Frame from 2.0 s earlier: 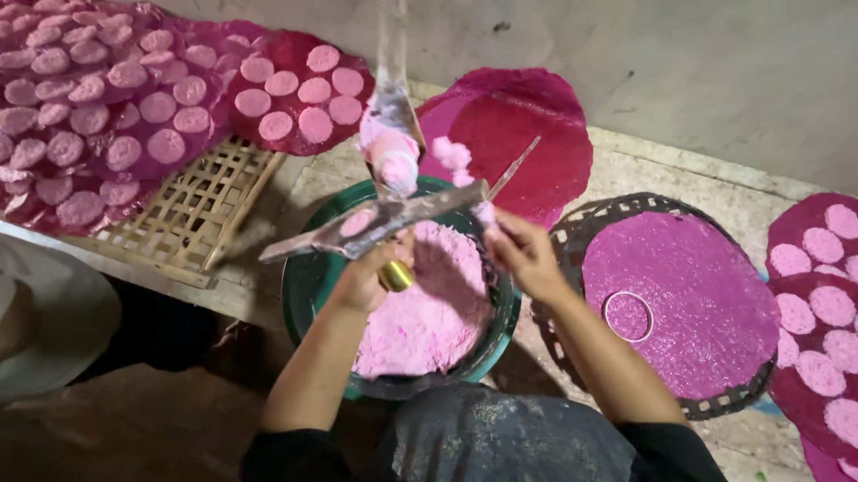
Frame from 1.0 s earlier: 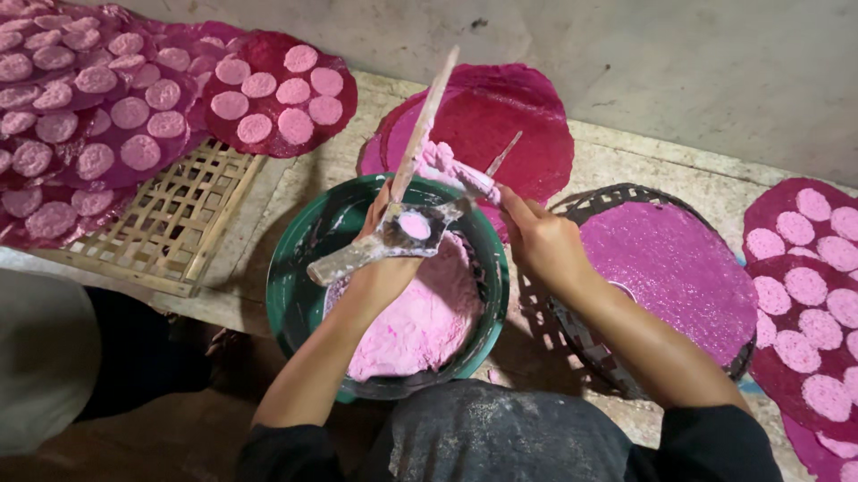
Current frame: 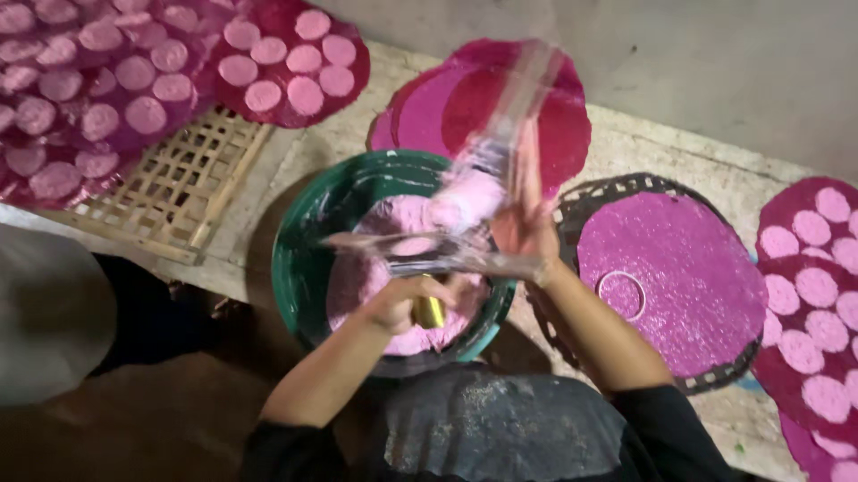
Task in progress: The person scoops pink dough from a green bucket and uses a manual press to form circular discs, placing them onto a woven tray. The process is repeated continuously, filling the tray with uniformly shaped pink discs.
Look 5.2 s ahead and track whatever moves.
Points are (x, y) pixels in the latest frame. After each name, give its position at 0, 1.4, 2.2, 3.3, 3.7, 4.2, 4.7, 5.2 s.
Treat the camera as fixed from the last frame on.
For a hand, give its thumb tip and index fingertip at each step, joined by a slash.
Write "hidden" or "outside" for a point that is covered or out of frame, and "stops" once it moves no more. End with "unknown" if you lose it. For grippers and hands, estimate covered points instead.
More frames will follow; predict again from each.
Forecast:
wooden dough press with brass nozzle: (449, 241) (735, 337) (660, 290) (655, 292) (662, 283) (655, 295) (745, 314) (776, 351)
white ring mold: (621, 296) (621, 296) (621, 296) (621, 296) (621, 296) (621, 296) (621, 302) (628, 251)
left hand: (446, 292)/(462, 286) (648, 264)/(728, 226) (571, 207)/(593, 201) (588, 206)/(607, 206) (599, 191)/(624, 192) (589, 224)/(601, 236) (601, 337)/(610, 262) (624, 276)/(602, 203)
right hand: (517, 228)/(516, 137) (834, 385)/(709, 382) (723, 312)/(677, 339) (708, 320)/(680, 365) (710, 311)/(684, 346) (718, 337)/(679, 342) (782, 381)/(720, 328) (805, 426)/(731, 381)

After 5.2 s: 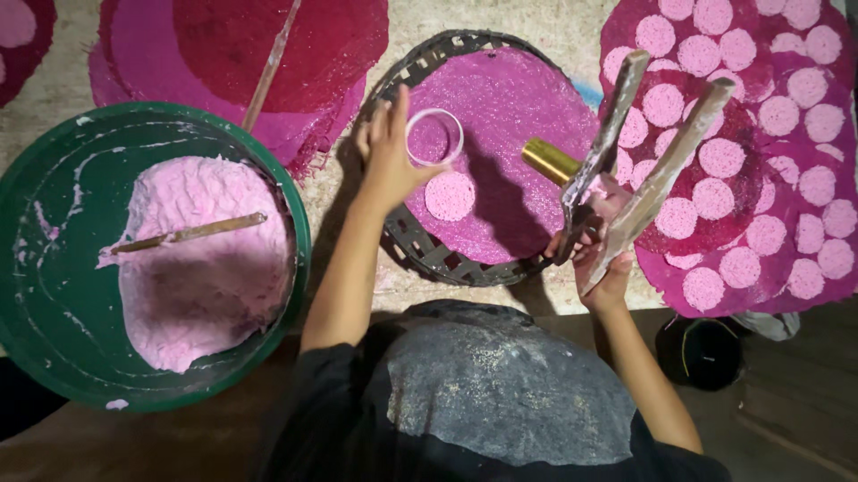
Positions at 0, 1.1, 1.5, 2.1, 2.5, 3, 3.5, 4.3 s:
wooden dough press with brass nozzle: (610, 191) (623, 205) (605, 202) (485, 161) (472, 167) (460, 149) (477, 149) (490, 139)
white ring mold: (434, 137) (451, 183) stops
left hand: (452, 162)/(401, 81) (452, 219)/(436, 147) (467, 216)/(450, 140) (365, 85)/(391, 99) (369, 105)/(383, 115) (350, 70)/(372, 88) (373, 78)/(395, 91) (427, 138)/(433, 130)
right hand: (635, 261)/(581, 233) (643, 280)/(589, 230) (633, 269)/(586, 222) (540, 167)/(544, 216) (517, 174)/(536, 219) (503, 165)/(517, 183) (523, 156)/(534, 182) (538, 164)/(539, 184)

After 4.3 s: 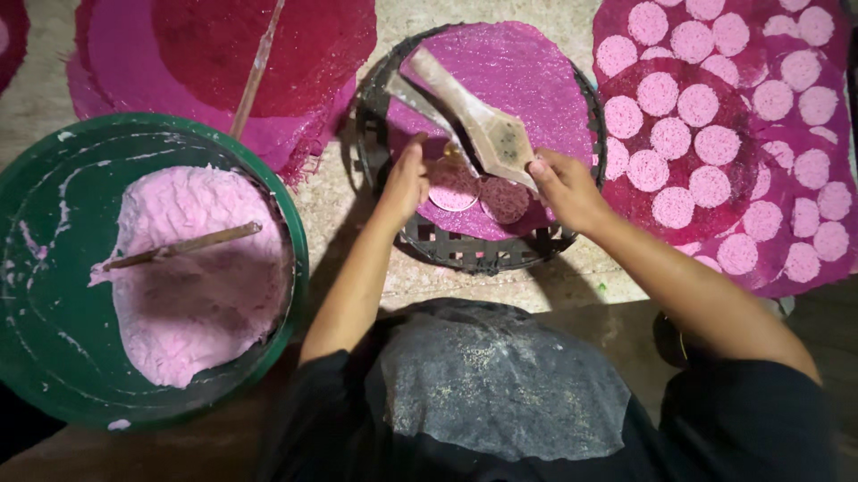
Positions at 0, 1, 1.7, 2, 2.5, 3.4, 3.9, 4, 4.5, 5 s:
wooden dough press with brass nozzle: (483, 138) (621, 169) (503, 178) (390, 276) (66, 154) (48, 223) (163, 425) (180, 406) (140, 308) (159, 287)
white ring mold: (453, 185) (456, 182) (443, 138) (437, 122) stops
left hand: (418, 139)/(424, 130) (460, 212)/(444, 142) (450, 206)/(498, 139) (404, 245)/(398, 196) outside (91, 225)/(113, 191) (188, 378)/(220, 343) (172, 355)/(202, 339) (178, 340)/(200, 315) (177, 339)/(172, 315)
right hand: (533, 162)/(534, 182) (645, 233)/(593, 215) (549, 259)/(554, 217) (476, 289)/(452, 248) (126, 128)/(213, 140) (119, 247)/(139, 192) (150, 434)/(186, 386) (180, 416)/(225, 376) (131, 196)/(88, 186) (111, 308)/(55, 335)

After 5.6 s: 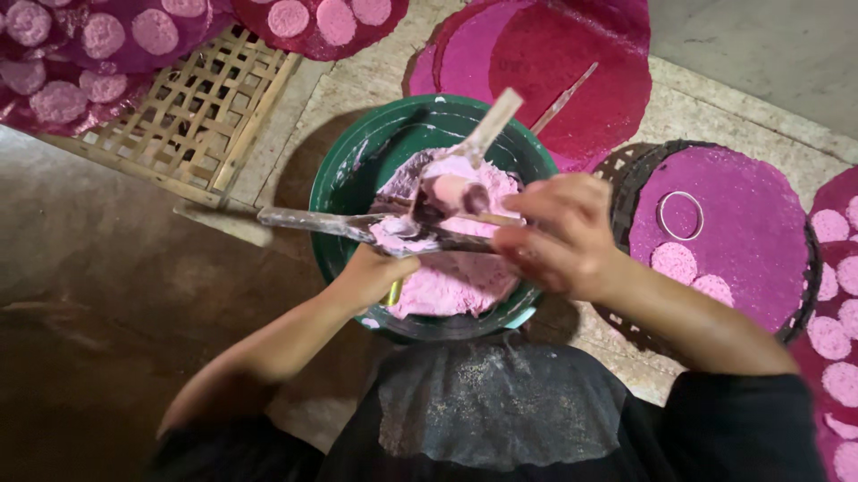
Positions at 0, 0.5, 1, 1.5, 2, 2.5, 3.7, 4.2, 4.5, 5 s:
wooden dough press with brass nozzle: (422, 225) (353, 213) (341, 196) (361, 191) (367, 176) (438, 189) (388, 117) (394, 155) (390, 128) (404, 164)
wooden dough spatula: (485, 218) (485, 218) (432, 201) (426, 214) (499, 257) hidden (476, 174) (536, 86) (487, 105) (495, 177)
left hand: (415, 262)/(417, 243) (366, 246)/(356, 216) (367, 219)/(366, 220) (387, 209)/(375, 193) (384, 193)/(358, 160) (446, 209)/(445, 155) (417, 153)/(405, 128) (393, 202)/(402, 184) (410, 170)/(412, 155) (406, 169)/(381, 123)
right hand: (502, 244)/(510, 233) (595, 235)/(575, 221) (479, 208)/(471, 188) (447, 218)/(454, 216) (525, 260)/(506, 249) (506, 198)/(487, 189) (491, 211)/(483, 180) (584, 105)/(566, 75) (511, 138)/(505, 107) (545, 184)/(521, 175)

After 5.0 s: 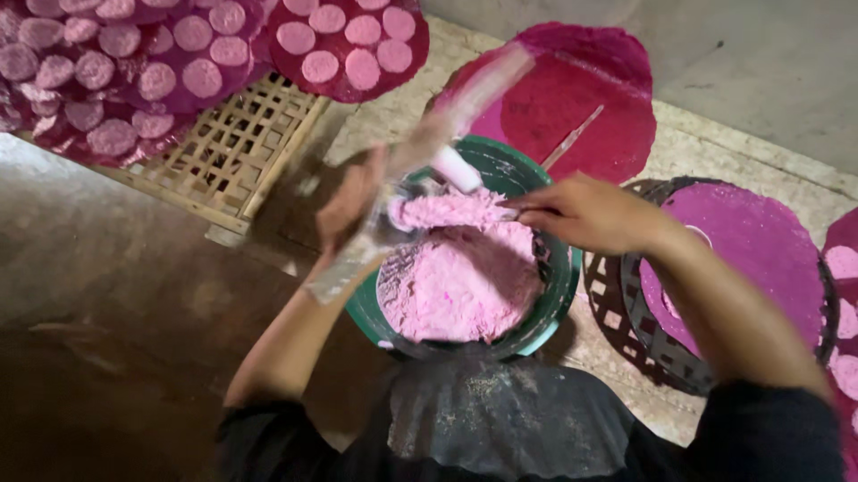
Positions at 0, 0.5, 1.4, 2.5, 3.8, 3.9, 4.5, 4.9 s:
wooden dough press with brass nozzle: (399, 198) (401, 213) (384, 176) (605, 330) (822, 356) (819, 350) (829, 356) (799, 340)
wooden dough spatula: (476, 210) (476, 232) (434, 240) (417, 257) stops
dark woven tray with pink liner: (731, 284) (731, 284) (731, 284) (731, 284) (686, 285) (688, 284) (671, 271) (703, 267)
left hand: (401, 202)/(379, 160) (421, 235)/(412, 195) (402, 197)/(371, 147) (557, 350)/(568, 327) (589, 258)/(564, 223) (586, 281)/(554, 247) (558, 281)/(543, 258) (586, 292)/(598, 259)
right hand: (527, 218)/(506, 209) (548, 249)/(531, 236) (475, 266)/(469, 242) (727, 336)/(782, 266) (786, 433)/(765, 369) (783, 426)/(762, 368) (791, 435)/(767, 374) (773, 421)/(745, 357)

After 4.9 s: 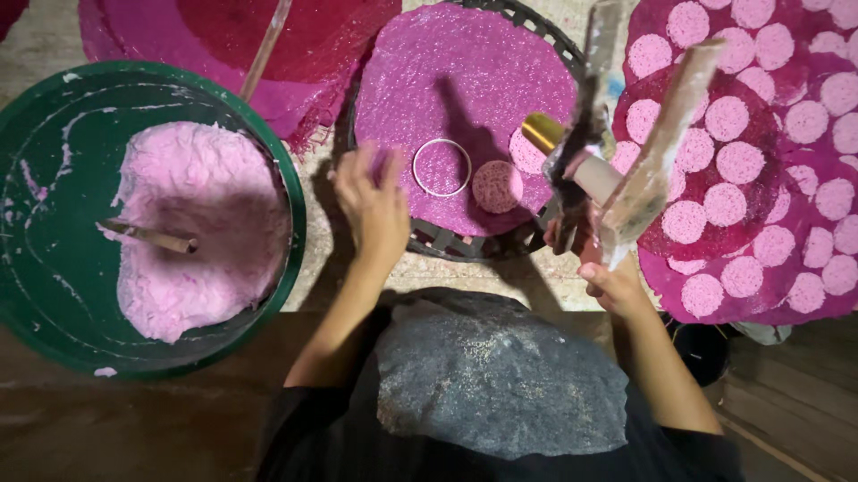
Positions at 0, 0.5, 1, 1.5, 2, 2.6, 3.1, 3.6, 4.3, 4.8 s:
wooden dough press with brass nozzle: (606, 167) (543, 176) (514, 157) (457, 146) (472, 134) (480, 142) (459, 126) (566, 134) (643, 148) (624, 150)
white ring mold: (441, 167) (444, 171) (442, 175) (442, 175) (442, 175) (442, 175) (442, 175) (446, 173) (418, 131) (429, 156)
dark woven tray with pink liner: (466, 127) (466, 127) (466, 127) (466, 127) (466, 127) (466, 127) (466, 127) (466, 127) (491, 119) (493, 126)
left hand: (407, 184)/(400, 142) (460, 177)/(432, 115) (395, 103)/(411, 60) (324, 82)/(342, 75) (356, 57)/(376, 52) (378, 73)/(395, 63) (351, 48)/(375, 42) (453, 211)/(441, 121) (395, 160)/(352, 111) (431, 189)/(431, 188)
right hand: (582, 270)/(568, 201) (592, 263)/(541, 226) (594, 168)/(557, 208) (517, 149)/(513, 203) (529, 145)/(539, 177) (532, 146)/(542, 192) (516, 142)/(514, 163) (628, 189)/(563, 179) (682, 215)/(620, 193) (668, 220)/(603, 209)

